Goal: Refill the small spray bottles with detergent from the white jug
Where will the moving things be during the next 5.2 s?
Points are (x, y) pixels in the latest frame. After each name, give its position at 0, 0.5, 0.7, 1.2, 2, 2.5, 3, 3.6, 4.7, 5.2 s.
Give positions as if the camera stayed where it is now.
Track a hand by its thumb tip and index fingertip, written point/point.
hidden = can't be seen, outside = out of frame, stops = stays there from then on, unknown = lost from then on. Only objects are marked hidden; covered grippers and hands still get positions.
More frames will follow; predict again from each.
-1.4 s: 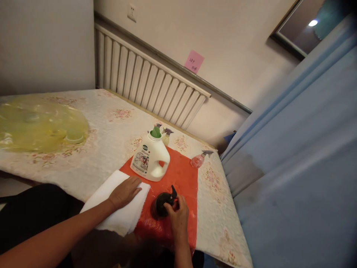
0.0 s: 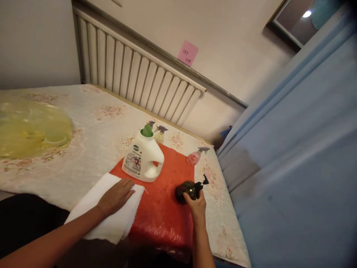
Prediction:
dark green pump bottle: (187, 191) (194, 169) (193, 166) stops
yellow ribbed spray bottle: (159, 138) (159, 138) (159, 138) (159, 138) (156, 137) (171, 142) (178, 180) (163, 212) (159, 224) (157, 225)
gray and green trigger spray head with tube: (162, 130) (162, 130) (162, 130) (162, 130) (161, 130) (180, 134) (197, 173) (185, 201) (182, 211) (179, 211)
left hand: (135, 189)/(134, 189) (135, 189)/(134, 188) (134, 189)/(134, 185) (133, 191)/(134, 183) (131, 192)/(136, 181) (131, 190)/(133, 185) (131, 189)/(133, 187) stops
right hand: (186, 192)/(194, 186) (192, 167)/(198, 165) (190, 164)/(197, 163) (192, 166)/(199, 166) (155, 141)/(159, 137) (170, 144)/(175, 143) (181, 180)/(185, 178) (167, 212)/(172, 202) (165, 222)/(171, 209) (163, 223)/(168, 210)

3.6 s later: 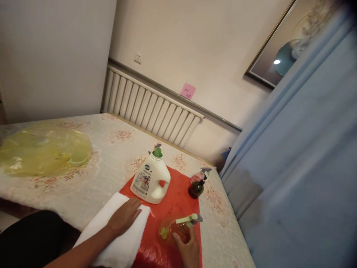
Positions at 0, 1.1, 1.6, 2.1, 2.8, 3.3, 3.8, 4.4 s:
yellow ribbed spray bottle: (173, 229) (169, 242) (168, 242) (167, 242) (167, 244) stops
gray and green trigger spray head with tube: (193, 219) (190, 229) (188, 229) stops
right hand: (175, 233)/(180, 223) (173, 245)/(178, 231) (172, 245)/(176, 233) (171, 246)/(175, 235) (170, 248)/(174, 235) stops

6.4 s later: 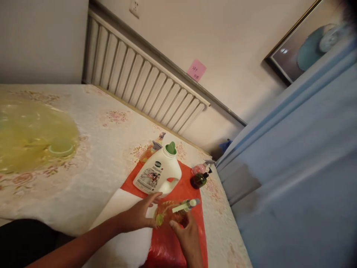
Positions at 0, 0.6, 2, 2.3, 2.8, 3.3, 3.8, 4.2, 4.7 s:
yellow ribbed spray bottle: (168, 214) (155, 204) (148, 207) (146, 197) (147, 200) (146, 208) (144, 210) (148, 184) (149, 183)
gray and green trigger spray head with tube: (191, 204) (174, 188) (230, 198) (195, 201) (164, 223) stops
white detergent jug: (158, 171) (158, 171) (158, 171) (158, 171) (158, 171) (158, 170) (161, 162) (192, 176) (201, 211)
left hand: (157, 224)/(161, 194) (150, 222)/(158, 191) (138, 219)/(157, 196) (136, 208)/(154, 188) (138, 216)/(153, 187) (133, 226)/(154, 197) (133, 227)/(156, 200) (144, 198)/(149, 174) (146, 194)/(150, 175)
right hand: (172, 221)/(175, 209) (165, 198)/(170, 191) (219, 190)/(221, 189) (194, 203)/(195, 195) (176, 211)/(176, 199) (167, 178)/(169, 174) (171, 164)/(176, 164) (203, 173)/(209, 175) (205, 199)/(206, 187)

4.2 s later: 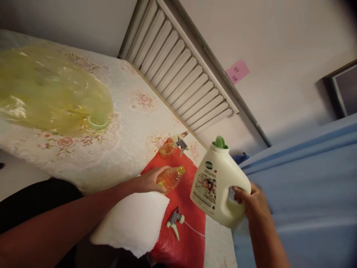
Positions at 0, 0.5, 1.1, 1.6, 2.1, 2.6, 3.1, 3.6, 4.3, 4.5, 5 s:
white detergent jug: (219, 186) (221, 224) (218, 224) (217, 220) (217, 218) stops
right hand: (231, 187)/(237, 191) (227, 214)/(226, 200) (223, 216)/(219, 198) (221, 210)/(217, 194) (223, 208)/(217, 191) (224, 207)/(219, 190) stops

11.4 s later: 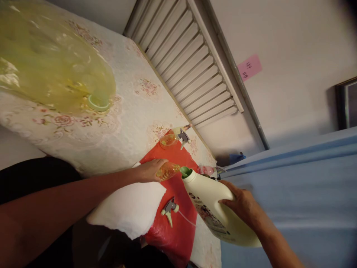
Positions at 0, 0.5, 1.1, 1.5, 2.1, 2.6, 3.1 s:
white detergent jug: (217, 208) (217, 207) (217, 208) (217, 207) (213, 209) (208, 193) (196, 172)
right hand: (223, 199)/(218, 183) (223, 198)/(218, 183) (223, 198)/(218, 183) (223, 198)/(218, 183) (221, 200)/(215, 184) (222, 193)/(220, 191) (204, 180)/(205, 175)

